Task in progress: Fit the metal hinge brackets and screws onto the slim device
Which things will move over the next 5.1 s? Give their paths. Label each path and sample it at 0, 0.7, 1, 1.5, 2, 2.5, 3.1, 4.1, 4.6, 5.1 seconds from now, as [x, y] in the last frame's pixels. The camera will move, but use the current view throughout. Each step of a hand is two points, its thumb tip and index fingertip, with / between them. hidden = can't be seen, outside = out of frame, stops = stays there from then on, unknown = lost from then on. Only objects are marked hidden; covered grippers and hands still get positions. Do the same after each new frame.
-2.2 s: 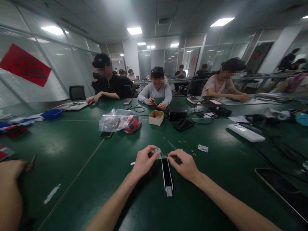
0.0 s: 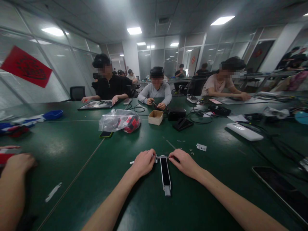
silver metal hinge bracket: [202, 148] [202, 148] [199, 147] [200, 146] [175, 156] [171, 158] [169, 156] [172, 160] stops
right hand: [170, 159]/[169, 159] [199, 142]/[199, 140] [200, 145]/[201, 146] [199, 146]/[197, 146] [176, 158]/[171, 155] [172, 161]/[169, 158] [172, 158]/[169, 155] [171, 160]/[169, 159] [177, 154]/[176, 153] [194, 149]/[190, 150]

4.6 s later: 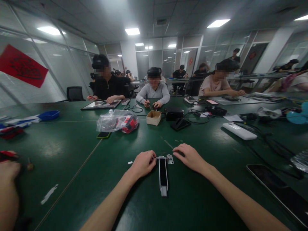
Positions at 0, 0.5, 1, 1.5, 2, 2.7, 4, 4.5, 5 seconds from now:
left hand: [155, 159]/[156, 158] [155, 159]/[156, 158] [154, 159]/[155, 157] [154, 159]/[155, 157] [154, 157]/[155, 153] [164, 165]/[164, 162] [155, 159]/[156, 158] stops
right hand: [175, 153]/[173, 153] [191, 149]/[187, 149] [189, 148]/[187, 150] [190, 150]/[187, 151] [183, 146]/[180, 146] [167, 164]/[162, 159] [171, 159]/[170, 160] stops

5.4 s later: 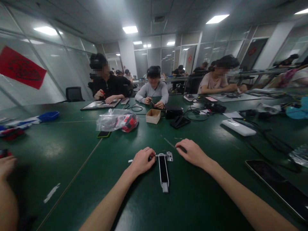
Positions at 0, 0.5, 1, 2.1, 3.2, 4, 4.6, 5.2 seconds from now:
small metal screw: [177, 146] [177, 146] [177, 146] [177, 146] [177, 146] [177, 146] [177, 147] [169, 153]
right hand: [178, 149]/[176, 149] [189, 151]/[188, 151] [173, 155]/[170, 156] [170, 156]/[168, 155] [169, 156]/[166, 155] [178, 148]/[175, 145] [179, 146]/[178, 147] [171, 156]/[170, 155]

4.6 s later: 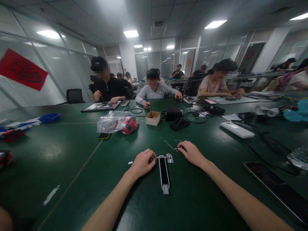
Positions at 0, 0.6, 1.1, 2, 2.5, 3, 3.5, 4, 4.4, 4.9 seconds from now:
small metal screw: [177, 149] [169, 155] hidden hidden hidden hidden hidden hidden hidden hidden
right hand: [179, 148]/[177, 149] [171, 158]/[169, 157] stops

